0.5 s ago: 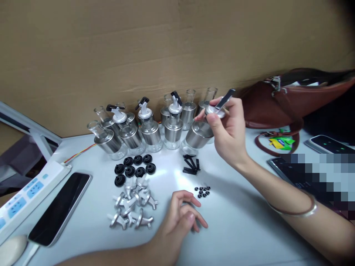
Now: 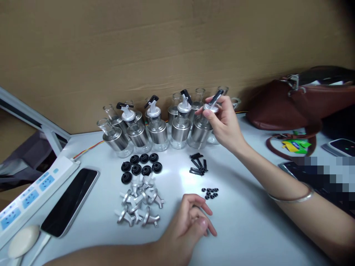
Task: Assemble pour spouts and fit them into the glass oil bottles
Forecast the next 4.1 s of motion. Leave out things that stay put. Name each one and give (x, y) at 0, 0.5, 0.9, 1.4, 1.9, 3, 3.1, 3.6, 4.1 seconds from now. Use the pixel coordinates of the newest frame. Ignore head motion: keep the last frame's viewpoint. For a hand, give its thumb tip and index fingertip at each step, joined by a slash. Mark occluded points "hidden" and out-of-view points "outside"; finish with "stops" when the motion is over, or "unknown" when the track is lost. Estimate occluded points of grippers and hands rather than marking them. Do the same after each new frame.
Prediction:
silver pour spout body: (155, 197) (155, 197) (153, 196) (161, 200) (176, 184) (184, 195) (184, 196) (185, 195) (185, 193)
left hand: (205, 215)/(205, 209) (212, 221)/(211, 227) (202, 237)/(189, 252) (199, 238)/(192, 251) (206, 222)/(203, 213) (187, 199)/(185, 199) (188, 200)/(185, 199) (188, 204)/(188, 200) (188, 198)/(189, 196)
right hand: (203, 110)/(205, 102) (194, 144)/(191, 135) (161, 204)/(157, 199) (165, 201)/(165, 201) (184, 185)/(177, 173) (206, 179)/(204, 184) (205, 183)/(204, 188) (197, 178)/(196, 180) (200, 180)/(206, 182)

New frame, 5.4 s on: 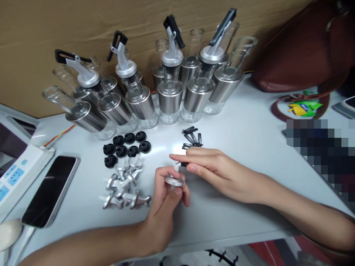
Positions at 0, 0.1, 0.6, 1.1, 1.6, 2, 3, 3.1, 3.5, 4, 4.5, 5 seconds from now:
silver pour spout body: (175, 178) (175, 179) (178, 188) (231, 245) (177, 182) (174, 175) (184, 190) (185, 193) (181, 184) (180, 186) (182, 189) (183, 189)
small black spout tip cap: (184, 164) (185, 165) (178, 171) (172, 176) (179, 168) (184, 161) (201, 182) (204, 186) (195, 172) stops
left hand: (176, 183)/(174, 181) (175, 187)/(175, 185) (177, 194)/(181, 191) outside (181, 197)/(183, 184) (178, 183)/(178, 176) (182, 195)/(188, 198) (183, 198)/(190, 202) (179, 188)/(185, 191) (181, 189)/(187, 191) (181, 193)/(189, 195) (181, 195)/(187, 197)
right hand: (185, 164)/(167, 158) (185, 166)/(167, 160) (182, 168)/(176, 173) (181, 176)/(170, 176) (181, 174)/(184, 180) (189, 158)/(179, 155) (192, 180)/(182, 164) (195, 183)/(182, 166) (187, 168)/(188, 164) (194, 174)/(176, 161) (197, 173)/(181, 162) (194, 169)/(203, 163)

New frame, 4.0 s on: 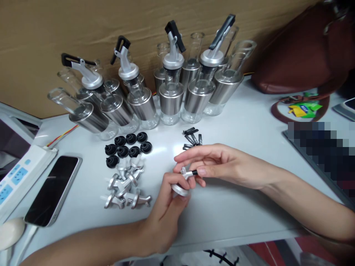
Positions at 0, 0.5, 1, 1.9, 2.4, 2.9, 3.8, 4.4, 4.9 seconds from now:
silver pour spout body: (181, 185) (182, 188) (184, 188) (218, 158) (205, 162) (194, 153) (194, 162) (196, 168) (195, 173)
small black spout tip cap: (195, 172) (196, 174) (195, 173) hidden hidden (216, 148) (215, 153) (222, 165) hidden
black ribbed rubber stopper: (146, 148) (146, 148) (146, 148) (146, 148) (147, 147) (167, 153) (179, 165) (184, 170) (187, 174)
left hand: (182, 189)/(188, 191) (182, 192)/(189, 195) (182, 195)/(188, 197) (134, 143)/(134, 146) (137, 145)/(136, 149) (149, 151)/(149, 159) (170, 173)/(178, 159) (179, 181)/(187, 167) (175, 180)/(181, 178)
right hand: (194, 173)/(177, 161) (198, 172)/(182, 162) (195, 168)/(204, 163) (202, 139)/(198, 143) (203, 143)/(194, 145) (202, 157)/(213, 149) (201, 165)/(211, 154) (200, 168)/(196, 168) (204, 173)/(200, 178)

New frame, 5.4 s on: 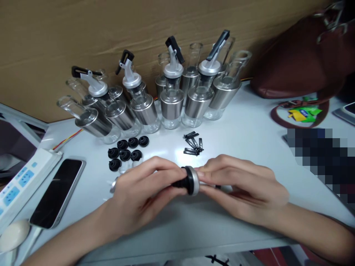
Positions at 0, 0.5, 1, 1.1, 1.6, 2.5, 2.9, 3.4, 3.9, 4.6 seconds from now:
silver pour spout body: (194, 181) (189, 169) (186, 176) (186, 179) (182, 176) (183, 187) (183, 188) (179, 175) (180, 180) (187, 186)
small black spout tip cap: hidden hidden hidden hidden hidden hidden hidden (169, 162) (170, 163) (182, 168)
black ribbed rubber stopper: (185, 181) (184, 174) (185, 180) (185, 182) (182, 180) (183, 195) (184, 197) (183, 186) (184, 193) (186, 198)
left hand: (181, 189)/(190, 182) (184, 184)/(191, 167) (178, 182)/(183, 173) (180, 183)/(185, 174) (181, 187)/(181, 174) (177, 209)/(172, 189) (178, 207)/(170, 200) (181, 196)/(177, 174) (189, 201)/(183, 178) (184, 203)/(194, 192)
right hand: (198, 184)/(198, 187) (190, 181)/(188, 172) (187, 191)/(176, 173) (186, 194)/(176, 177) (183, 192)/(177, 174) (194, 210)/(180, 197) (196, 212)/(182, 200) (184, 191)/(177, 176) (188, 192)/(182, 187) (206, 136)/(197, 132)

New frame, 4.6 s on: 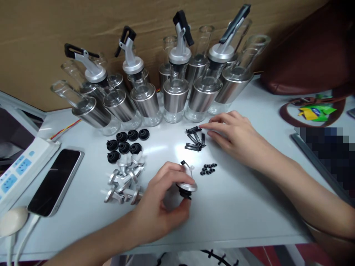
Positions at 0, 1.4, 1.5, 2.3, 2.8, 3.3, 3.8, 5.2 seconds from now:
silver pour spout body: (187, 181) (185, 171) (186, 171) (185, 172) (182, 170) (185, 173) (183, 173) (183, 176)
small black spout tip cap: (183, 163) (177, 155) (178, 155) (177, 153) (173, 152) (175, 154) stops
black ribbed rubber stopper: (186, 193) (185, 183) (186, 183) (185, 183) (182, 181) (186, 184) (184, 185) (184, 187)
black spout lever: (194, 131) (189, 148) (189, 148) (186, 153) (186, 155) (184, 152) (181, 153) (185, 158)
left hand: (183, 198)/(195, 188) (186, 187)/(195, 170) (186, 187)/(196, 170) (183, 187)/(193, 170) (182, 185)/(192, 168) (186, 189)/(196, 172) (185, 189)/(193, 172) (182, 190)/(190, 175)
right hand: (209, 131)/(200, 127) (201, 153)/(203, 161) (200, 154)/(202, 162) (196, 162)/(198, 165) (195, 165)/(194, 165) (197, 158)/(194, 161) (187, 179)/(188, 159) (188, 168)/(193, 167)

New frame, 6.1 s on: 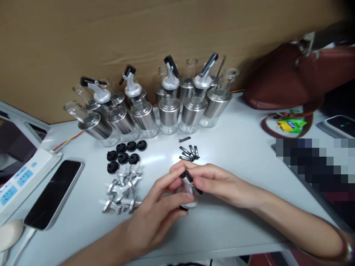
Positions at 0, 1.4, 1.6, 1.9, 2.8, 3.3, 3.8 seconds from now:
glass oil bottle with steel sleeve: (95, 126) (71, 161) (167, 202) (180, 204) (189, 210) (191, 200) (192, 206)
silver pour spout body: (187, 194) (214, 138) (207, 142) (202, 140) (195, 145) (199, 138) (196, 145)
black ribbed rubber stopper: (184, 208) (213, 153) (210, 154) (202, 150) (195, 157) (197, 148) (195, 155)
black spout lever: (192, 182) (213, 122) (202, 126) (204, 125) (197, 132) (205, 126) (201, 131)
left hand: (178, 209)/(194, 200) (19, 173)/outside (145, 180)/(143, 152) (182, 206)/(166, 162) (196, 230)/(179, 165) (211, 249)/(184, 172) (216, 246)/(197, 186)
right hand: (193, 184)/(171, 195) (217, 143)/(213, 132) (214, 149)/(210, 134) (205, 154)/(197, 136) (192, 179)/(197, 149) (196, 167)/(202, 140) (193, 183)/(202, 151)

